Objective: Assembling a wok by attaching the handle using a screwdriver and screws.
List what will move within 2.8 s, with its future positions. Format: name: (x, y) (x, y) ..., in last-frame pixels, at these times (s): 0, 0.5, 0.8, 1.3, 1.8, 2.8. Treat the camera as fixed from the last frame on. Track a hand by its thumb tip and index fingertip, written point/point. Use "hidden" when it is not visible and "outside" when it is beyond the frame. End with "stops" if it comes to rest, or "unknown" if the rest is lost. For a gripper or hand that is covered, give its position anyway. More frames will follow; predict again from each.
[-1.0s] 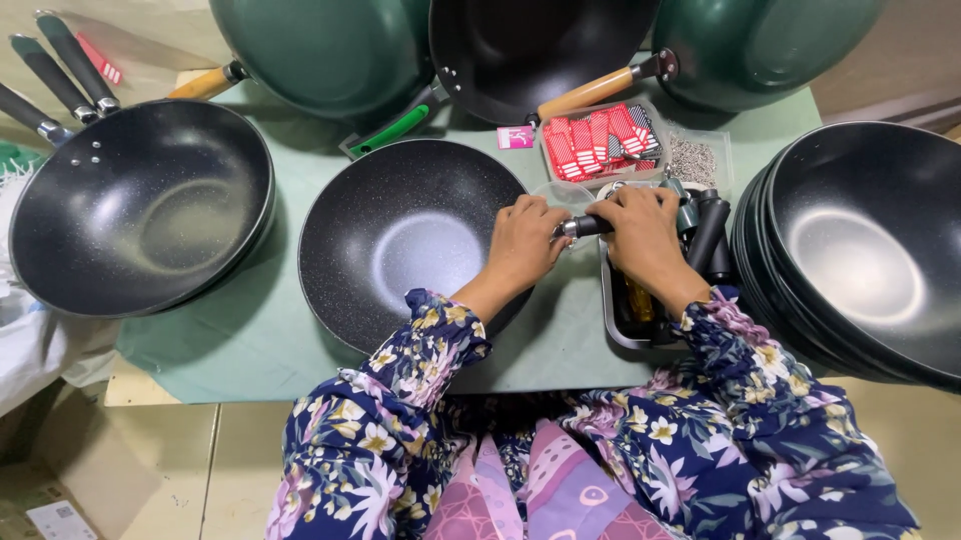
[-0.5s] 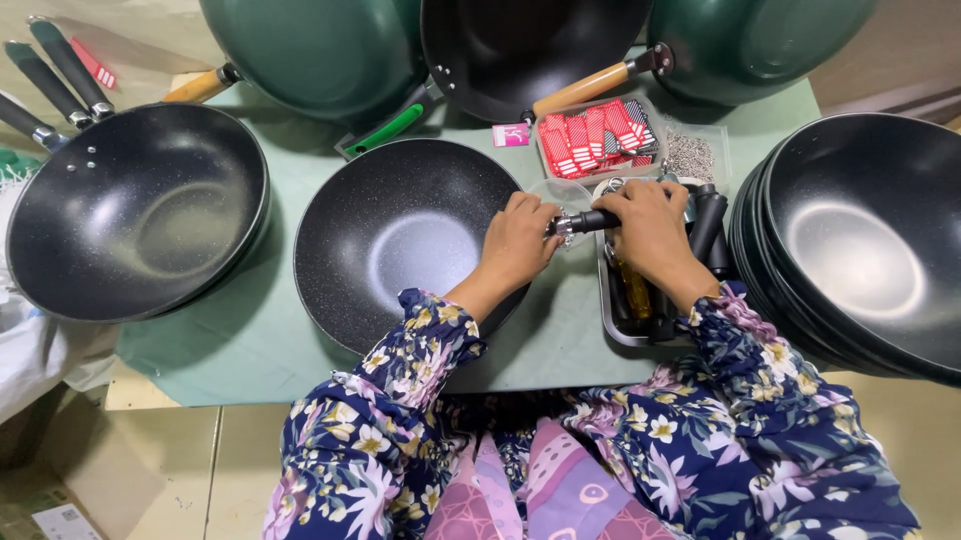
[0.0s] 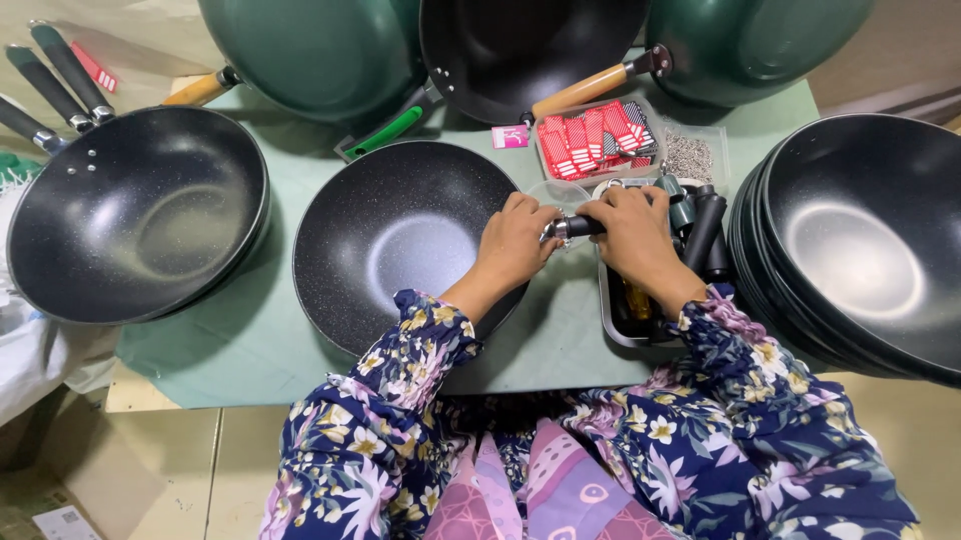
left hand: (555, 242)/(555, 219) (560, 246)/(555, 222) (558, 245)/(554, 224) (557, 247)/(552, 224) (548, 241)/(543, 221) (539, 242)/(530, 222)

